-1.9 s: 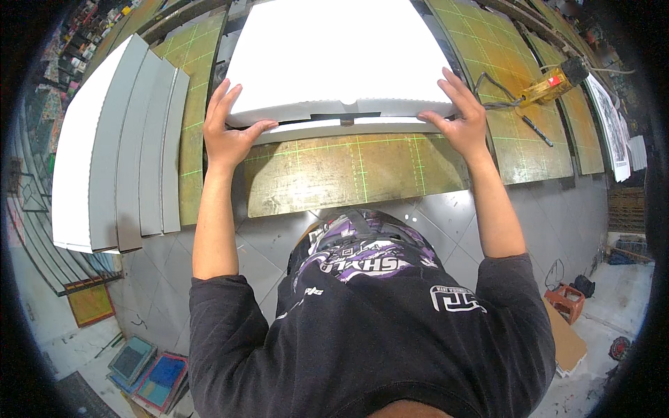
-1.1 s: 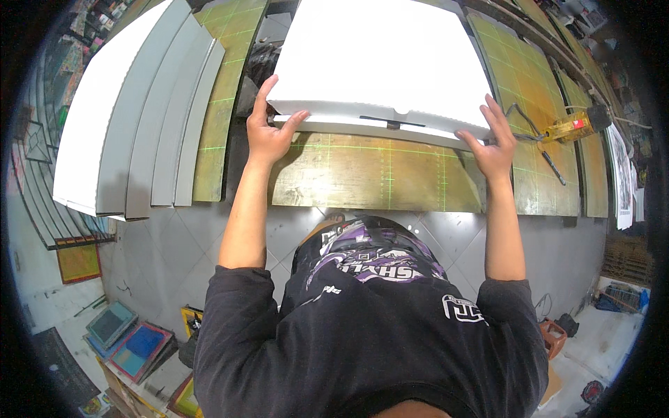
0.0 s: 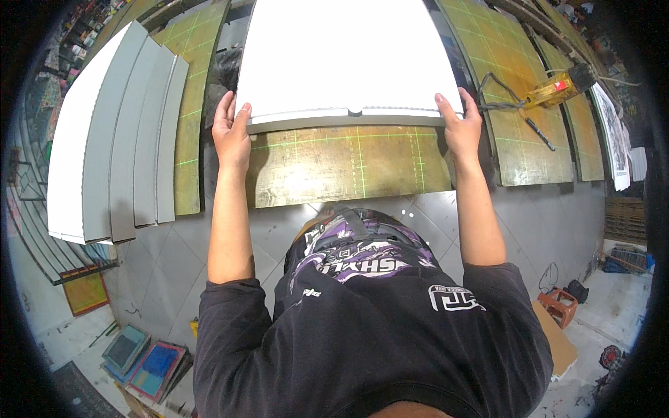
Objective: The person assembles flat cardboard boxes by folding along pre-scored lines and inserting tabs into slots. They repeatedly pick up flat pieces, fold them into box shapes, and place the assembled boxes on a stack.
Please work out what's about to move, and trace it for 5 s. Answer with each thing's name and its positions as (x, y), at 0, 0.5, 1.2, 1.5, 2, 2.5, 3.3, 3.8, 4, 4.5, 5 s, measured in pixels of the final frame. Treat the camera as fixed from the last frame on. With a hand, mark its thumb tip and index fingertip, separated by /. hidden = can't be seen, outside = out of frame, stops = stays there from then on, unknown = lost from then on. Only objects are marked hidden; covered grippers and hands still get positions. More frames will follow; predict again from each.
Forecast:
white assembled cardboard box: (348, 56) (342, 48) (57, 81) (39, 175) (55, 156) (60, 162) (61, 143) (61, 143) (61, 143) hidden hidden
right hand: (437, 97)/(457, 90) (433, 97)/(442, 88) (290, 37)/outside (78, 202)/(72, 156) (86, 197)/(92, 151) (106, 203)/(121, 159) (171, 154)/(178, 122) (312, 229)/(320, 209) (406, 300)/(410, 293) (429, 337)/(425, 335) (445, 352)/(439, 352)

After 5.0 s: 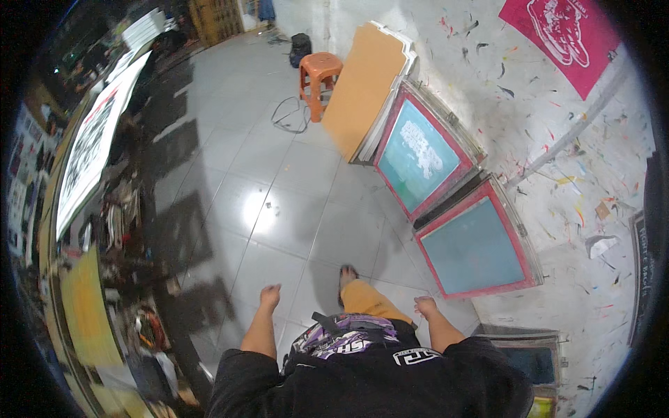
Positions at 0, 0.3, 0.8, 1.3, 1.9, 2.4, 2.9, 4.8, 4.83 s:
flat brown cardboard box blank: (363, 89) (363, 89) (369, 79) (370, 81) (340, 78) (346, 88) (368, 82) (346, 195) (346, 205)
left hand: (279, 288)/(278, 288) (277, 210)/(275, 216) (258, 117)/(253, 121) (287, 86)/(285, 89) (300, 67)/(298, 61) (331, 42)/(336, 34) (361, 40)/(369, 30) (338, 133)/(347, 138) (340, 138)/(345, 143)
right hand: (413, 301)/(415, 302) (399, 225)/(404, 229) (393, 53)/(399, 46) (395, 59)/(399, 53) (357, 53)/(359, 49) (358, 61)/(359, 50) (385, 56)/(390, 45) (207, 146)/(210, 157) (182, 160)/(184, 177)

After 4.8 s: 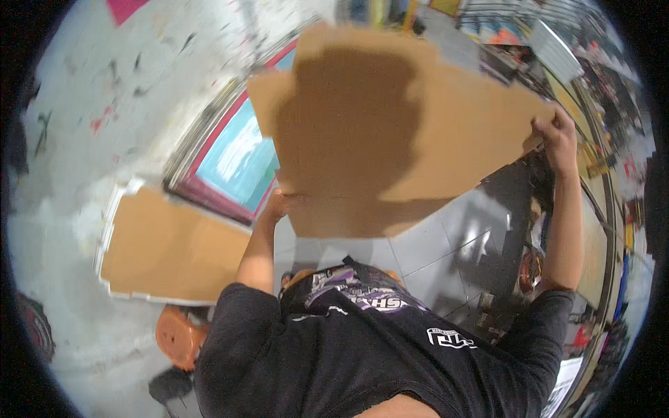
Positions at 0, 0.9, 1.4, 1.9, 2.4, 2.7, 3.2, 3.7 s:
flat brown cardboard box blank: (382, 131) (491, 24) (562, 61) (569, 100) (551, 85) (550, 80) (544, 77) (542, 89)
left hand: (303, 198)/(303, 193) outside/(434, 2) (543, 7)/outside (530, 49)/(528, 54) (530, 60)/(531, 67) (534, 72)/(534, 75) (530, 69)/(529, 71) (522, 74)/(525, 81)
right hand: (534, 118)/(532, 104) (498, 127)/(505, 135) (547, 104)/(543, 105) (575, 120)/(572, 122) (565, 113)/(570, 122) (538, 65)/(546, 70) (530, 63)/(539, 72) (543, 69)/(550, 74)

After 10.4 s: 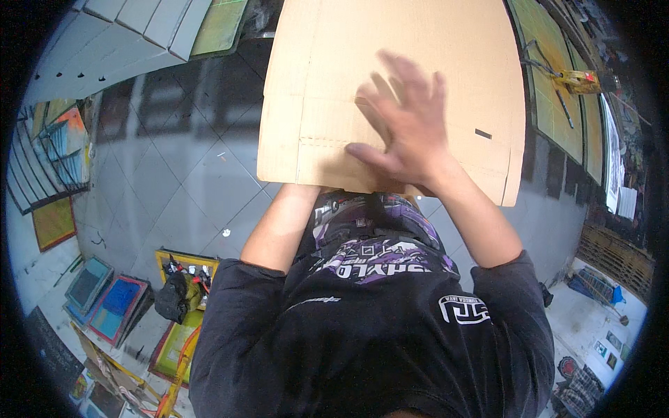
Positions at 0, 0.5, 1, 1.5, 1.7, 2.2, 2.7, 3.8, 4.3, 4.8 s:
right hand: (359, 149)/(374, 82) (363, 161)/(371, 101) (359, 169)/(366, 112) (353, 173)/(360, 108) (345, 173)/(353, 109) (353, 164)/(361, 109) (366, 154)/(373, 96) (356, 155)/(364, 100) (352, 157)/(357, 102) (360, 155)/(366, 101)

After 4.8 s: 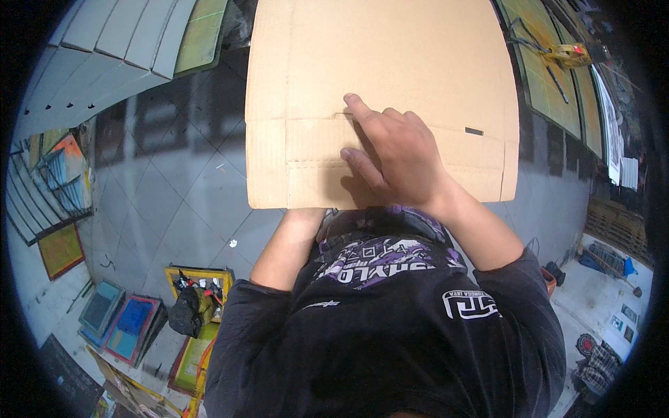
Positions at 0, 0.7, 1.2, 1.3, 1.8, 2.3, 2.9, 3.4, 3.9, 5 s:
right hand: (352, 154)/(353, 99) (344, 160)/(354, 93) (345, 166)/(357, 96) (344, 167)/(355, 99) (360, 152)/(382, 91) (356, 154)/(380, 89) (349, 156)/(370, 89) (346, 155)/(360, 90) (349, 153)/(365, 85) (396, 68)/(395, 61)

